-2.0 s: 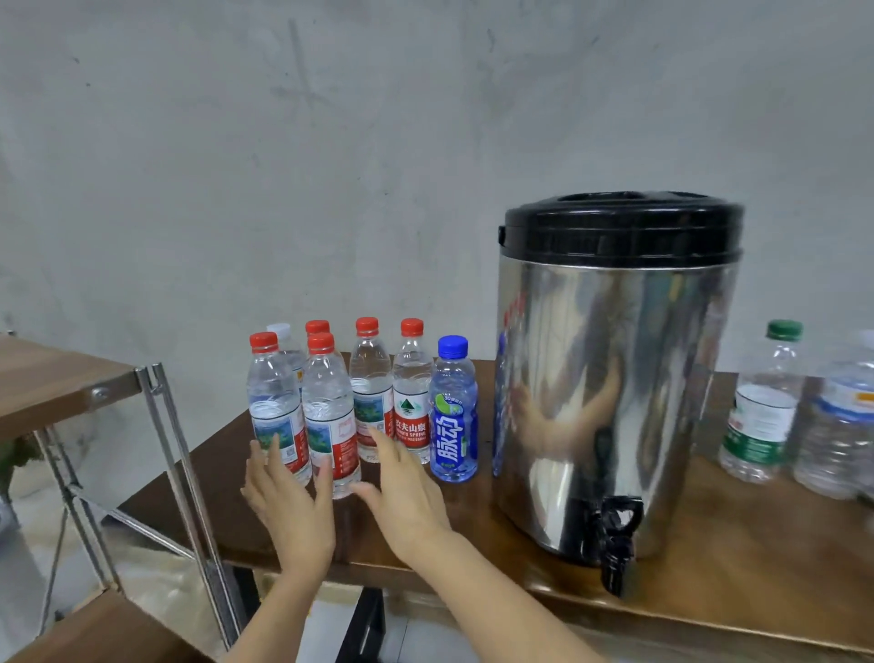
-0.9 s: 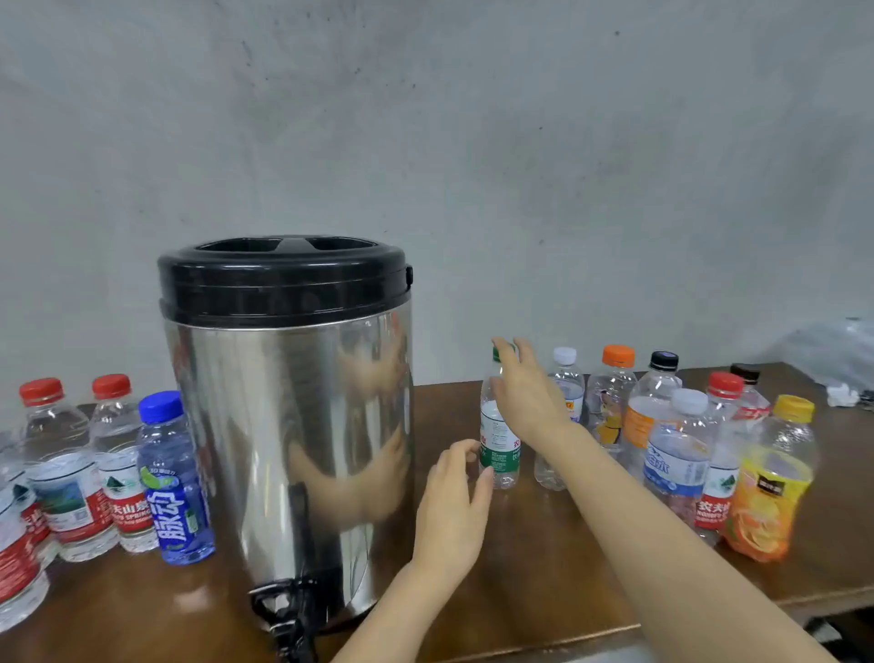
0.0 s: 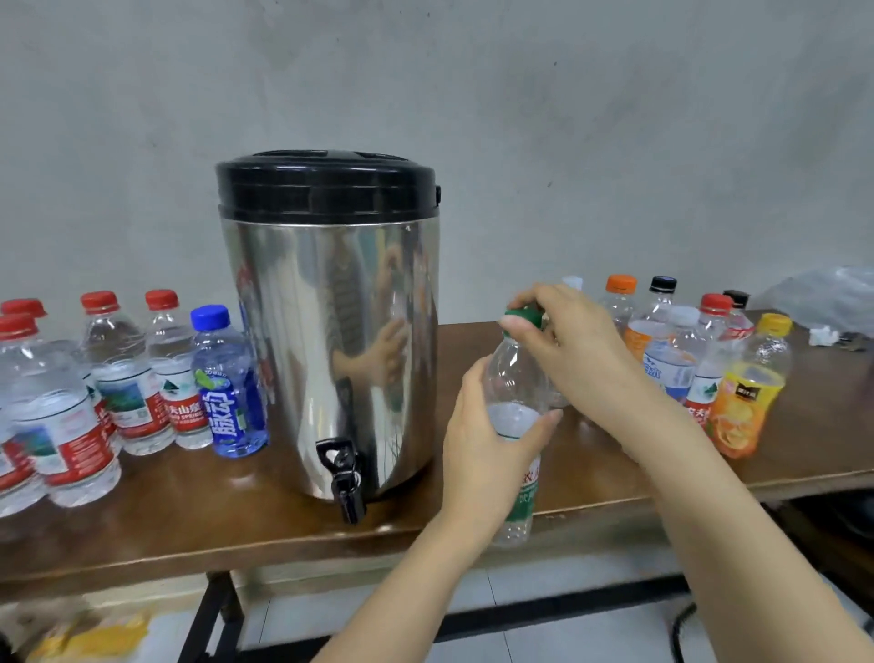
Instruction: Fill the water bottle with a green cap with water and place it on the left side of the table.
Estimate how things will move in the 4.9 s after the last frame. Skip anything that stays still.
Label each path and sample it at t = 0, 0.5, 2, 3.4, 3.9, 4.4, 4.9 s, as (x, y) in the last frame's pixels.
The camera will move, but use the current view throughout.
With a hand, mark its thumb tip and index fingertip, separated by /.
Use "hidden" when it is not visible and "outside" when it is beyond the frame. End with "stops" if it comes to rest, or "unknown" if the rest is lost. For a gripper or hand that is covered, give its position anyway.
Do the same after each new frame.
clear bottle with green and white label: (515, 437) (417, 594) (371, 608) stops
green bottle cap: (524, 317) (438, 486) hidden (458, 514) stops
black dispenser tap lever: (336, 455) (336, 455) (336, 455) (362, 477) stops
left hand: (561, 414)/(503, 352) (454, 598)/(415, 518) (390, 598)/(338, 528) stops
right hand: (501, 312)/(509, 309) (399, 498)/(426, 500) (357, 458)/(355, 420) (379, 485)/(369, 484) stops

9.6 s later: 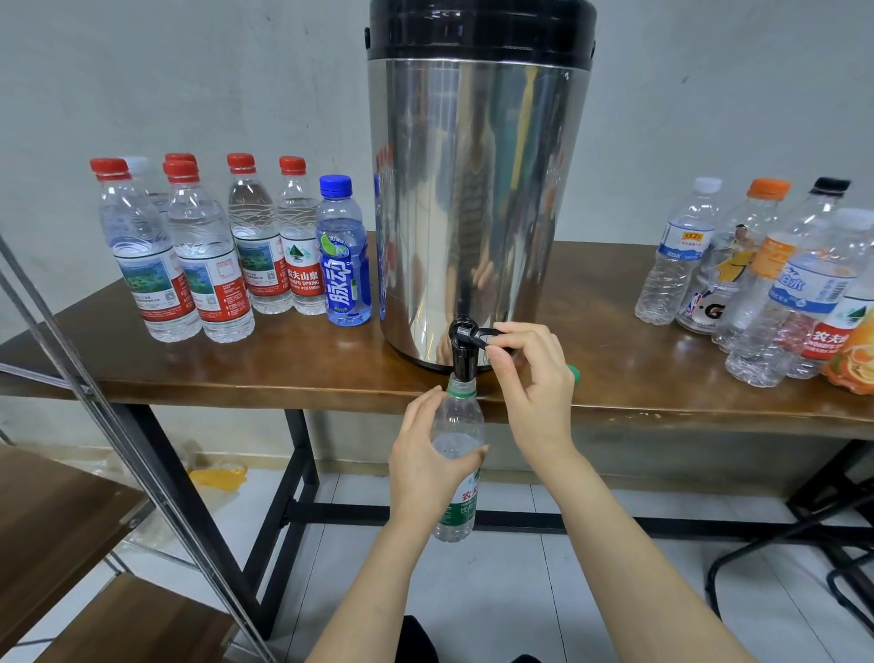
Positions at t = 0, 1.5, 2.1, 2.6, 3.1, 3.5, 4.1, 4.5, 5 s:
clear bottle with green and white label: (457, 463) (458, 462) (456, 464) (456, 460) (462, 474) (474, 489) (469, 478) (419, 467) (328, 400)
green bottle cap: (574, 375) (574, 375) (574, 375) (574, 375) (566, 378) (561, 380) (492, 373) (429, 363) (313, 288)
black dispenser tap lever: (482, 336) (483, 335) (485, 341) (459, 311) stops
left hand: (486, 446)/(450, 387) (485, 449)/(450, 390) (484, 449)/(449, 391) (485, 452)/(454, 390) (496, 473)/(471, 415) (511, 482)/(480, 417) (513, 466)/(483, 393) (461, 457)/(419, 375) (362, 379)/(305, 304)
right hand: (495, 344)/(488, 344) (497, 342)/(489, 344) (503, 346)/(493, 338) (448, 294)/(446, 302) (550, 356)/(555, 342) (543, 386)/(539, 366) (486, 385)/(464, 354) (431, 367)/(397, 337) (305, 282)/(309, 272)

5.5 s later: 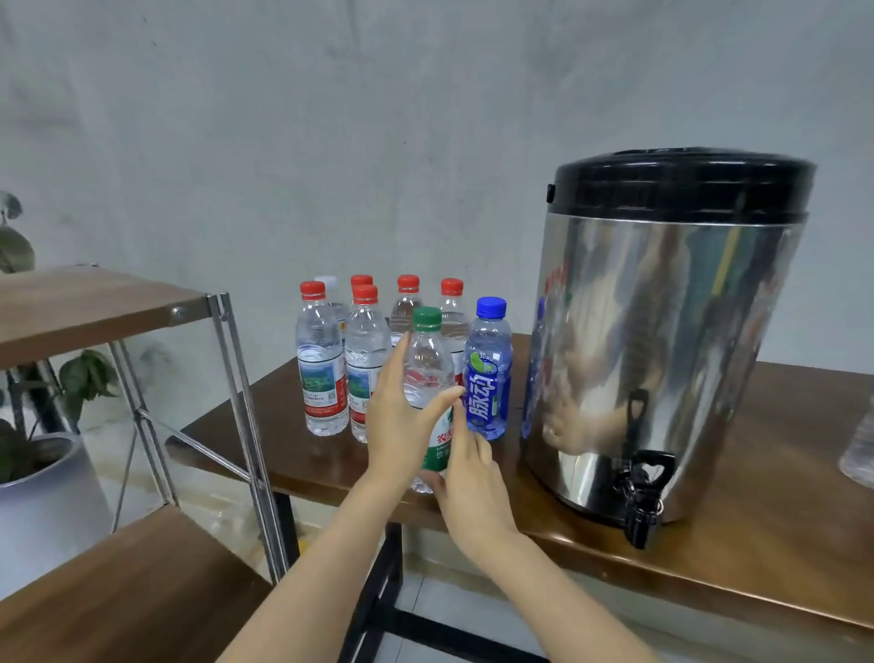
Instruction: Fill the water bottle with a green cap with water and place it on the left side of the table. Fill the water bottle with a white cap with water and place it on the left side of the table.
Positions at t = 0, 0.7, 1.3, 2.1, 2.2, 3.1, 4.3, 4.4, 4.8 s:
clear bottle with green and white label: (427, 406) (418, 377) stops
green bottle cap: (426, 319) (411, 294) stops
clear bottle with blue and white label: outside outside outside outside outside outside (806, 645) outside outside
white bottle cap: outside outside outside outside outside outside (833, 501) (818, 532) (816, 591)
left hand: (462, 383)/(407, 331) (385, 389)/(312, 376) (446, 443)/(426, 412) outside outside outside/(859, 490) outside/(757, 539) outside/(735, 557) outside/(721, 596)
right hand: (425, 466)/(461, 394) (403, 418)/(445, 373) (478, 455)/(491, 410) outside outside outside outside/(782, 618) (838, 588)/(827, 588) (712, 533)/(801, 567)

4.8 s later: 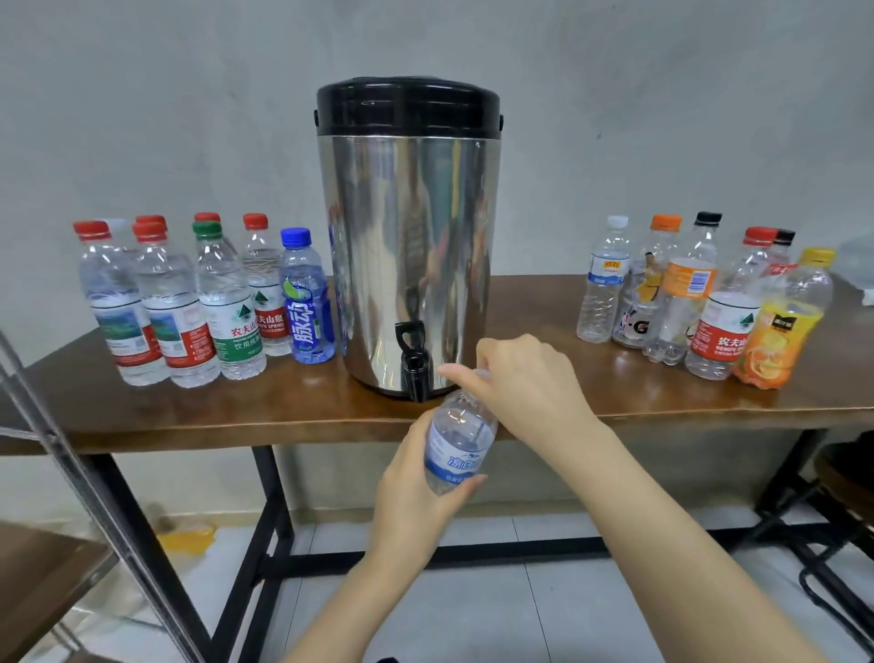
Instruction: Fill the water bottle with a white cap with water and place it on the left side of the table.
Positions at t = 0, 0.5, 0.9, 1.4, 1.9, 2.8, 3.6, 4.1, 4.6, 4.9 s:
clear bottle with blue and white label: (456, 454) (445, 474) (441, 494) (417, 510) (420, 489) (423, 485) stops
white bottle cap: (481, 376) (460, 388) (455, 388) (495, 396) (492, 396) hidden hidden hidden (477, 392) (477, 392)
black dispenser tap lever: (410, 335) (410, 335) (410, 335) (410, 335) (410, 335) (410, 335) (421, 366) (433, 366) stops
left hand: (486, 478)/(454, 408) (469, 484)/(438, 422) (460, 499)/(434, 440) (436, 500)/(404, 456) (436, 480)/(390, 421) (443, 455)/(403, 408) stops
right hand: (436, 364)/(494, 375) (436, 396)/(441, 368) (450, 395)/(436, 387) (485, 399)/(485, 387) (480, 397)/(486, 376) (405, 340)/(409, 330) (395, 376)/(417, 378) (425, 380)/(433, 370) (432, 365)/(447, 359) (431, 367)/(445, 363)

